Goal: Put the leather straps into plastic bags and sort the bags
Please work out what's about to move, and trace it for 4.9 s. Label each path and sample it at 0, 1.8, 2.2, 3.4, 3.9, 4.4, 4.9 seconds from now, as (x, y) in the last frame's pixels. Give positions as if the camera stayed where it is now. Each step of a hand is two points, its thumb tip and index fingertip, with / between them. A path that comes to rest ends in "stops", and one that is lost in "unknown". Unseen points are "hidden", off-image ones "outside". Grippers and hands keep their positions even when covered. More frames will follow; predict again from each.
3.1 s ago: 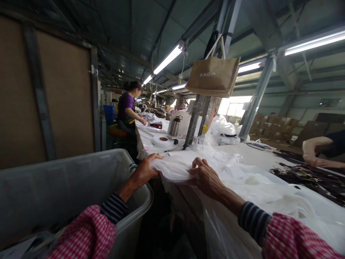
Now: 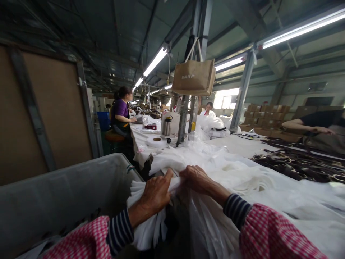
bundle of white plastic bags: (174, 184) (190, 200) (192, 201) (198, 200) (195, 186) (198, 186) (200, 185)
left hand: (165, 192)/(170, 177) (180, 213)/(189, 215) (180, 223)/(194, 221) (190, 227)/(202, 221) (192, 202)/(201, 199) (190, 198)/(193, 195) (194, 199)/(204, 196)
right hand: (186, 183)/(183, 183) (210, 201)/(202, 189) (210, 204)/(204, 191) (210, 200)/(212, 196) (203, 184)/(208, 181) (214, 185)/(213, 184) (216, 188)/(218, 186)

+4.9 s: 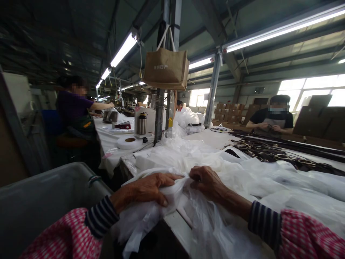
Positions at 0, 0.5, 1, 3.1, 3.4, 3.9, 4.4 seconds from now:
left hand: (171, 207)/(182, 200) (161, 189)/(167, 186) (158, 186)/(163, 186) unknown
right hand: (195, 185)/(197, 184) (196, 189)/(195, 187) (193, 190)/(193, 187) (204, 200)/(204, 198) (199, 194)/(205, 199) (205, 186)/(197, 176) (192, 184)/(186, 181)

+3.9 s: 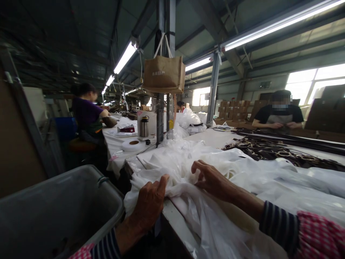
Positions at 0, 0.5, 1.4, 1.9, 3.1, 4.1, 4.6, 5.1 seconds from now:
bundle of white plastic bags: (175, 189) (171, 187) (159, 189) (160, 193) (178, 196) (177, 187) (178, 189) (179, 190)
left hand: (156, 190)/(165, 177) (147, 196)/(158, 184) (152, 203)/(165, 196) (147, 210)/(164, 196) (171, 195)/(174, 182) (168, 193)/(177, 194) (167, 194)/(175, 195) (170, 194)/(179, 193)
right hand: (200, 184)/(192, 174) (189, 182)/(183, 179) (179, 193)/(166, 189) (180, 193)/(172, 193) (180, 189)/(175, 188) (185, 177)/(173, 183) (188, 181)/(174, 182) (189, 185)/(177, 175)

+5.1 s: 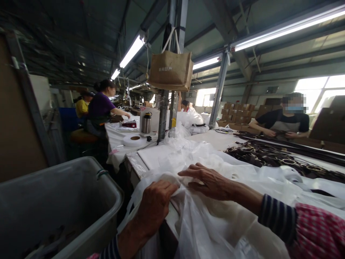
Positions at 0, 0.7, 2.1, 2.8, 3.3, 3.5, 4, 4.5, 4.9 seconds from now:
right hand: (189, 186)/(178, 175) (187, 220)/(187, 209) (200, 211)/(190, 198) (199, 212)/(189, 208) (205, 213)/(189, 202) (206, 219)/(188, 203) (201, 202)/(199, 190) (192, 206)/(194, 210) (177, 204)/(187, 203)

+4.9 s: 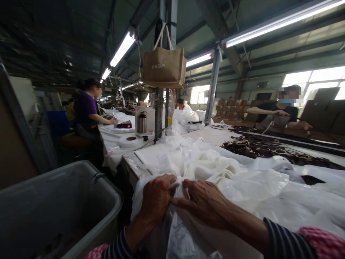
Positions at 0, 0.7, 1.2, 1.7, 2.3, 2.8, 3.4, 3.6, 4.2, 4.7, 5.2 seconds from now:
bundle of white plastic bags: (178, 190) (177, 189) (176, 185) (182, 183) (184, 190) (178, 190) (178, 188) (179, 188) (181, 186) (183, 191) (183, 194)
left hand: (171, 186)/(174, 190) (173, 185)/(174, 191) (168, 192)/(175, 190) (168, 192)/(177, 192) (174, 194)/(177, 196) (174, 191)/(178, 193) (173, 194)/(174, 189) (174, 193)/(173, 187) (176, 192)/(177, 187) (169, 196)/(176, 196) (168, 198)/(176, 201)
right hand: (177, 200)/(187, 198) (180, 204)/(190, 203) (181, 186)/(188, 189) (190, 193)/(195, 192) (196, 192)/(194, 195) (184, 192)/(188, 190) (188, 188)/(191, 188) (188, 189)/(194, 187) (192, 186)/(196, 186) (203, 210)/(189, 199) (203, 217)/(190, 209)

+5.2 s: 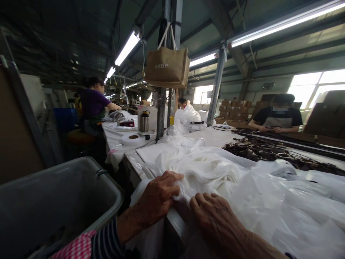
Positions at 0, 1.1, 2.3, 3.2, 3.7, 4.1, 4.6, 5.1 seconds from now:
bundle of white plastic bags: (182, 193) (181, 192) (191, 190) (196, 185) (183, 187) (178, 181) (180, 179) (182, 170)
left hand: (167, 197)/(175, 200) (167, 199)/(180, 194) (186, 189)/(188, 184) (186, 187)/(187, 187) (184, 184)/(189, 183) (170, 188)/(184, 178) (177, 183)/(185, 172) (183, 181)/(184, 173)
right hand: (201, 217)/(188, 208) (200, 199)/(182, 182) (202, 188)/(191, 169) (221, 183)/(222, 187) (189, 186)/(187, 175) (186, 183)/(190, 186) (185, 180)/(191, 185) (195, 182)/(186, 175)

